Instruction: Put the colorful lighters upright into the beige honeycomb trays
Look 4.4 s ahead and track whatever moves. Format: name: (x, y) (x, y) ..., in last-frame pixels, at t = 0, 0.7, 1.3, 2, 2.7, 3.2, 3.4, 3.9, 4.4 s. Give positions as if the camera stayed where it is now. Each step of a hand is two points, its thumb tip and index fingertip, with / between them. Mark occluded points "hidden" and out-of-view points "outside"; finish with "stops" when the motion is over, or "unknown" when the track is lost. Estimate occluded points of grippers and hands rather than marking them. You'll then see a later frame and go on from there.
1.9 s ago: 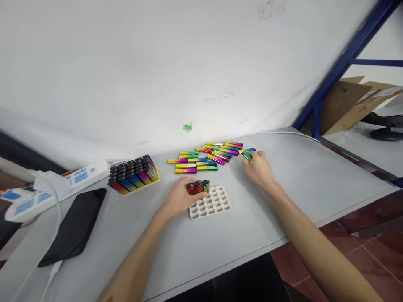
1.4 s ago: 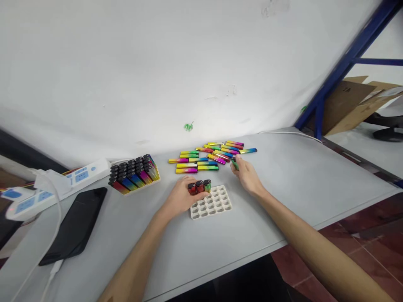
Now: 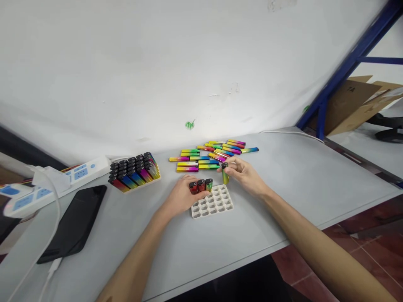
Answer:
green and gold lighter: (225, 173) (217, 182) stops
blue and gold lighter: (250, 150) (250, 150) (257, 155) (248, 158) (244, 161) (248, 162) (247, 163) (235, 170) (227, 179)
right hand: (224, 169)/(225, 166) (230, 165)/(227, 165) (256, 156)/(257, 155) (251, 146)/(245, 147) (243, 150)/(240, 162) (247, 151)/(247, 167) (246, 153)/(247, 168) (234, 161)/(230, 168) (223, 182)/(227, 176)

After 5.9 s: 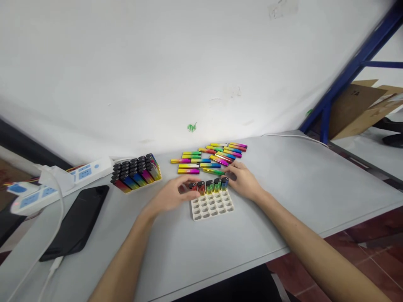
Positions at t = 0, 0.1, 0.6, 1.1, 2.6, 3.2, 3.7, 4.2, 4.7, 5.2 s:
green and gold lighter: (213, 172) (218, 171) (244, 166) (245, 168) (196, 195) (193, 194) stops
magenta and gold lighter: (189, 171) (189, 171) (190, 171) (188, 178) (188, 176) (195, 168) (234, 153) (234, 166) (234, 166) (231, 166)
left hand: (200, 190)/(199, 183) (190, 175)/(193, 174) (186, 178)/(190, 174) (186, 181)/(190, 176) (185, 180)/(190, 176) (192, 172)/(194, 168) (194, 178)/(197, 177) (193, 179)/(196, 179) (193, 180)/(196, 180) (189, 171)/(197, 173)
right hand: (224, 175)/(223, 173) (228, 170)/(228, 170) (243, 154)/(242, 172) (244, 155)/(244, 174) (198, 200)/(196, 197) (200, 169)/(200, 166) (230, 150)/(234, 151) (232, 155)/(235, 171) (233, 155)/(235, 171) (227, 156)/(227, 166)

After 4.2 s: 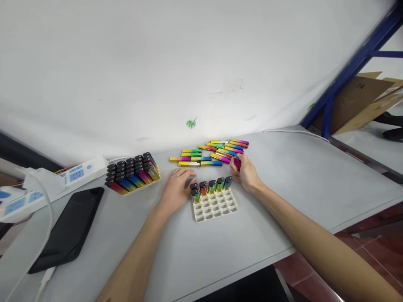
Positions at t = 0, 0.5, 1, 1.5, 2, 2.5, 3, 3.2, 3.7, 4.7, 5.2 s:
magenta and gold lighter: (237, 164) (237, 163) (235, 164) (217, 189) (204, 192) stops
blue and gold lighter: (212, 164) (212, 164) (212, 164) (212, 164) (212, 164) (212, 164) (215, 163) (221, 164) (238, 160) (236, 162) (239, 159)
left hand: (194, 178)/(197, 178) (194, 179)/(198, 178) (191, 170)/(199, 172) (211, 212)/(209, 185) (211, 205)/(207, 193) (212, 200)/(207, 194) (212, 200)/(210, 188) (212, 200)/(210, 188) (210, 197)/(207, 192) (214, 194)/(210, 178) (213, 193)/(206, 168)
right hand: (235, 152)/(238, 169) (236, 151)/(238, 169) (231, 153)/(230, 164) (219, 187)/(223, 175) (202, 196)/(207, 190) (214, 187)/(210, 182) (221, 168)/(221, 165) (226, 160)/(230, 161) (237, 149)/(239, 166) (236, 152)/(237, 169) (239, 151)/(239, 157)

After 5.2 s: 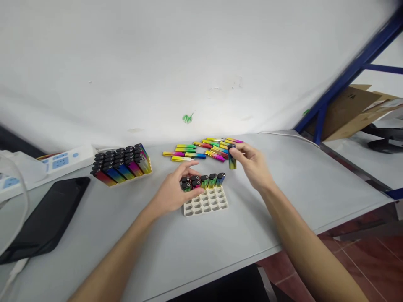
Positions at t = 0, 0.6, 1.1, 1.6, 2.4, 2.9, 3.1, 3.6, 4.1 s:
blue and gold lighter: (232, 158) (203, 184) (205, 185) (203, 188) stops
magenta and gold lighter: (215, 156) (215, 156) (215, 156) (217, 157) (220, 159) (230, 165) (232, 159) (233, 162) (231, 165)
left hand: (203, 190)/(199, 165) (205, 197)/(204, 182) (207, 193)/(204, 179) (206, 197)/(204, 182) (183, 172)/(183, 172) stops
right hand: (232, 149)/(232, 156) (202, 189)/(204, 181) (206, 187)/(206, 178) (221, 164)/(224, 159) (227, 158)/(231, 159) (231, 149)/(225, 160) (235, 148)/(229, 164) (234, 151)/(235, 169) (231, 153)/(233, 170)

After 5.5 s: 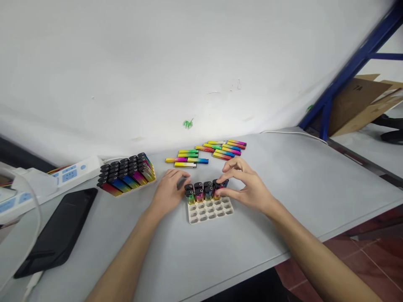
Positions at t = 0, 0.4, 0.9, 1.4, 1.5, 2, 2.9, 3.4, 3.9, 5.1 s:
red and gold lighter: (222, 156) (222, 156) (226, 161) (242, 158) (243, 161) (243, 166) (243, 183) (226, 190) stops
blue and gold lighter: (225, 153) (225, 153) (225, 153) (225, 153) (225, 153) (225, 153) (225, 153) (225, 153) (222, 153) (218, 163)
magenta and gold lighter: (237, 143) (237, 143) (237, 143) (237, 143) (237, 143) (237, 143) (237, 143) (237, 143) hidden (233, 152)
left hand: (189, 179)/(190, 180) (189, 179)/(190, 180) (189, 179)/(190, 180) (189, 180)/(190, 180) (189, 180)/(190, 180) (189, 179)/(190, 180) (176, 196)/(186, 184) (183, 205)/(185, 190) (188, 202)/(186, 192) (189, 202)/(186, 196)
right hand: (218, 191)/(218, 184) (220, 184)/(219, 182) (231, 165)/(231, 162) (240, 153)/(243, 158) (243, 151)/(242, 164) (242, 154)/(243, 173) (240, 182)/(239, 181) (225, 189)/(228, 188) (227, 148)/(235, 139) (231, 157)/(235, 151)

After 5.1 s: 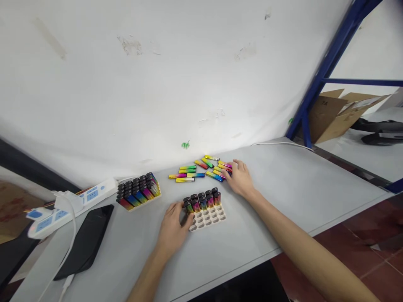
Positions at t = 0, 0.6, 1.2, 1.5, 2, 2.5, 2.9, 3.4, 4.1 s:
blue and gold lighter: (215, 176) (215, 176) (232, 175) (233, 176) (233, 176) (235, 182) (192, 214) stops
magenta and gold lighter: (220, 171) (221, 174) (221, 174) (221, 174) (221, 174) (221, 174) (221, 174) (220, 175) (238, 172)
left hand: (189, 212)/(187, 206) (190, 215)/(188, 209) (190, 214)/(187, 208) (191, 214)/(187, 207) (190, 213)/(187, 206) (187, 220)/(190, 207) (192, 224)/(192, 202) (196, 216)/(192, 203) (196, 215)/(191, 206)
right hand: (224, 170)/(228, 164) (221, 180)/(222, 179) (231, 164)/(232, 180) (233, 167)/(234, 181) (233, 166)/(231, 181) (229, 183)/(231, 180) (195, 219)/(191, 214) (217, 180)/(216, 180) (236, 169)/(238, 174)

